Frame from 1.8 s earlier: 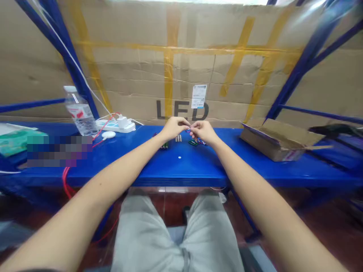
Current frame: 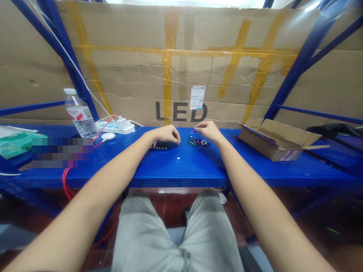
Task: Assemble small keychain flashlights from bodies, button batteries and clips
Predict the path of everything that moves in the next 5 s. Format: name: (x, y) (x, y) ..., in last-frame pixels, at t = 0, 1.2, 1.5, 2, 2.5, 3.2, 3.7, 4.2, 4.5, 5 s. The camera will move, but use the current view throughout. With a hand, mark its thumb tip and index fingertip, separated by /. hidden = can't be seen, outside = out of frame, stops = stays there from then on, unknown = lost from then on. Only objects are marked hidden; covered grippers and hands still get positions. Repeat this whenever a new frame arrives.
purple flashlight body: hidden (149, 140) (152, 137) (139, 140) (135, 145) (144, 148) (146, 146) (148, 145) stops
left hand: (177, 144)/(180, 144) (144, 141)/(146, 141) (153, 134)/(151, 134) (135, 140)/(138, 138) (134, 148)/(134, 144) (146, 144)/(146, 141) (147, 144)/(149, 142) (150, 144)/(150, 142) (149, 142)/(150, 141) (150, 141)/(150, 140)

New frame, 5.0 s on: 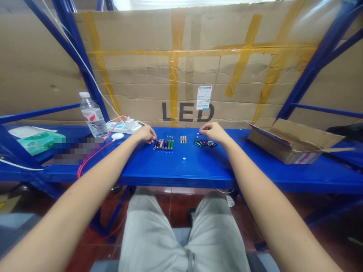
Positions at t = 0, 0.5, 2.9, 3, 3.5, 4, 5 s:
purple carabiner clip: (199, 132) (198, 132) (219, 146) stops
left hand: (156, 141)/(157, 140) (157, 140)/(158, 140) (147, 131)/(150, 131) stops
right hand: (201, 133)/(199, 133) (201, 133)/(199, 133) (222, 146)/(222, 147) (222, 146)/(221, 147) (221, 145)/(220, 147) (220, 145)/(219, 146) (207, 124)/(205, 127)

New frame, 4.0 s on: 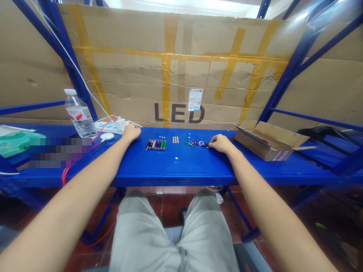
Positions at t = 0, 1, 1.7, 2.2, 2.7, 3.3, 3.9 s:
right hand: (210, 145)/(209, 146) (198, 125)/(196, 128) (203, 129)/(201, 132) (202, 130)/(200, 133) (202, 131)/(200, 134) (202, 132)/(200, 134) (205, 129)/(201, 130)

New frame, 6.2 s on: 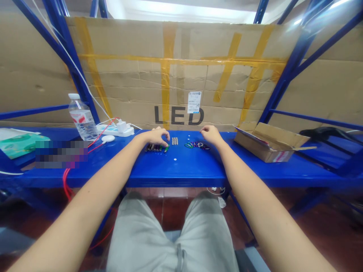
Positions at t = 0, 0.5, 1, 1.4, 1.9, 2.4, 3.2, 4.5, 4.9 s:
green flashlight body: (167, 148) (172, 152) (172, 152) (172, 152) (177, 138) (193, 124) (191, 126) (190, 132) (189, 134)
left hand: (167, 147)/(169, 142) (165, 140)/(165, 142) (169, 145)/(170, 146) (174, 145)/(170, 147) (182, 134)/(179, 136) (176, 139)/(178, 141) (172, 145)/(180, 148) (174, 147)/(178, 145) (185, 135)/(188, 134)
right hand: (202, 132)/(199, 134) (203, 132)/(200, 133) (203, 132)/(199, 133) (202, 132)/(199, 133) (191, 133)/(189, 133) (192, 129)/(192, 131) (191, 131)/(192, 132) (190, 137)/(189, 133) (189, 139)/(187, 137)

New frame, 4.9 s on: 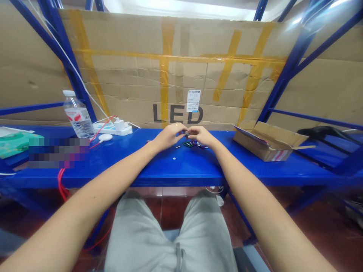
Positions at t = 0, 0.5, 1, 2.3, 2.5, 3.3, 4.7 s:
green flashlight body: (188, 133) (187, 133) (188, 133) (187, 134) (187, 134) (187, 137) (167, 124)
left hand: (184, 134)/(187, 133) (185, 135)/(189, 135) (177, 138)/(180, 139) (185, 136)/(186, 138) (181, 132)/(184, 132) (180, 137)/(182, 138) (168, 118)/(167, 117)
right hand: (188, 138)/(186, 136) (187, 139)/(186, 135) (189, 137)/(187, 134) (187, 140)/(186, 136) (188, 140)/(186, 136) (188, 141)/(187, 137) (171, 143)/(168, 141)

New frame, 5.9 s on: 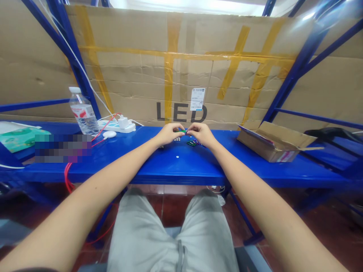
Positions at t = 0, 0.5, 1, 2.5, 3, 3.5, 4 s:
green carabiner clip: (191, 144) (191, 144) (191, 144) (191, 144) (191, 144) (190, 143) (190, 134)
left hand: (185, 134)/(185, 132) (183, 131)/(180, 137) (185, 136)/(185, 137) (186, 136)/(186, 137) (187, 132)/(187, 133) (179, 128)/(182, 128) (184, 131)/(185, 129)
right hand: (187, 133)/(188, 133) (188, 134)/(188, 140) (186, 137)/(190, 142) (187, 138)/(190, 142) (187, 132)/(190, 137) (189, 145)/(190, 145) (188, 129)/(190, 131)

